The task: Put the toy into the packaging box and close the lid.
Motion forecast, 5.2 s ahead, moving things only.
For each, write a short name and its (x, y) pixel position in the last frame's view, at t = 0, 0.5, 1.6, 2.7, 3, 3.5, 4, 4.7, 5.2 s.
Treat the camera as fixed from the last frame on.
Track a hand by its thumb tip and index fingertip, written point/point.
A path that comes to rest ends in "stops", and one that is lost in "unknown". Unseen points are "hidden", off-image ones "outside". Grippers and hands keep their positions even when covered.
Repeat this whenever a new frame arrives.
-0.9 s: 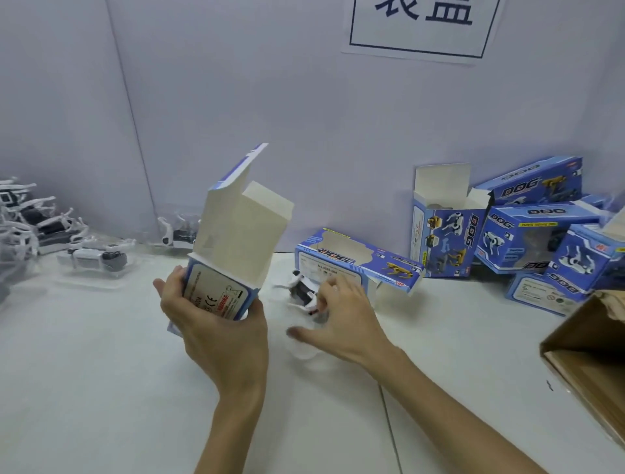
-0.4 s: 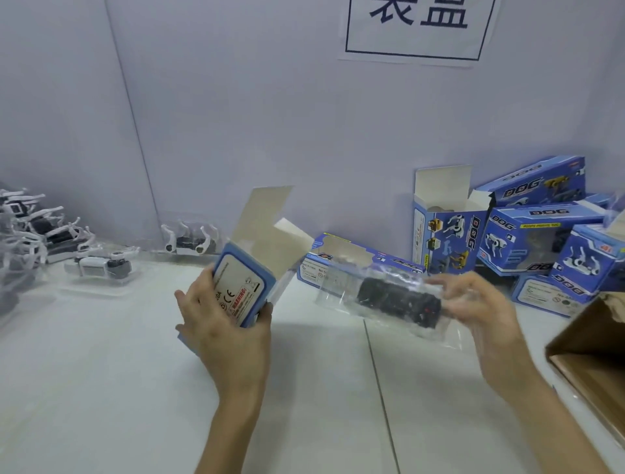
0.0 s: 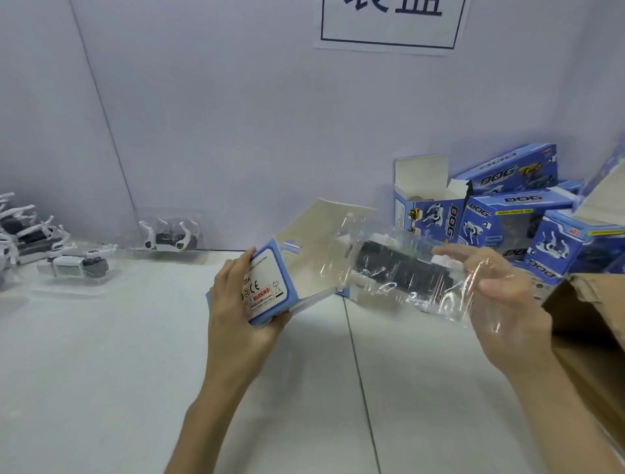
blue DOG packaging box: (266, 281) (266, 299) (343, 325) (361, 343) (364, 341) (362, 341) (372, 349) stops
toy robot dog in clear plastic tray: (405, 274) (388, 300) (331, 266) (350, 282) (355, 287) (355, 285) (367, 293) hidden hidden
left hand: (292, 306)/(253, 249) (285, 323)/(276, 261) (347, 330)/(304, 282) (353, 307)/(344, 279) (357, 306)/(343, 292) (352, 301)/(342, 292) (348, 306)/(348, 304) (349, 303)/(359, 293) (335, 308)/(352, 292)
right hand: (472, 288)/(462, 284) (436, 315)/(434, 305) (442, 279)/(440, 254) (354, 269)/(343, 281) (393, 261)/(415, 238) (376, 257)/(379, 272) (408, 290)/(396, 249) (384, 290)/(371, 278) (385, 294)/(369, 284)

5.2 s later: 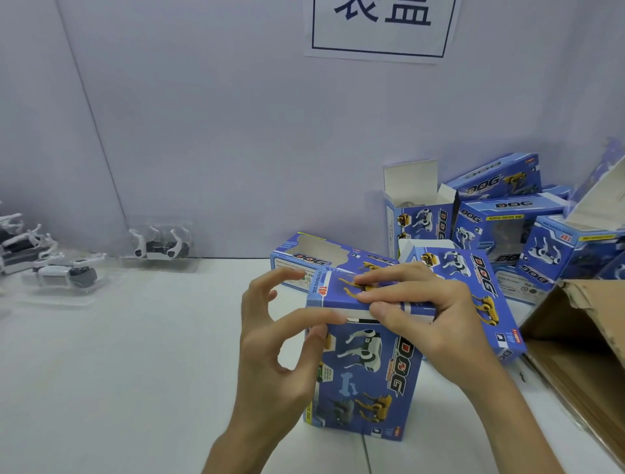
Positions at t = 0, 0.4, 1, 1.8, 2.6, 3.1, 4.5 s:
blue DOG packaging box: (363, 362) (362, 361) (359, 368) (355, 367) (350, 359) (340, 356) (386, 342)
left hand: (324, 320)/(341, 303) (317, 313)/(306, 283) (345, 327)/(343, 313) (352, 331)/(343, 301) (353, 328)/(345, 311) (340, 320)/(335, 308) (354, 339)/(356, 290)
right hand: (375, 305)/(359, 295) (377, 310)/(351, 295) (394, 316)/(342, 293) (374, 345)/(368, 311) (374, 340)/(364, 307) (372, 301)/(365, 277) (379, 331)/(362, 328)

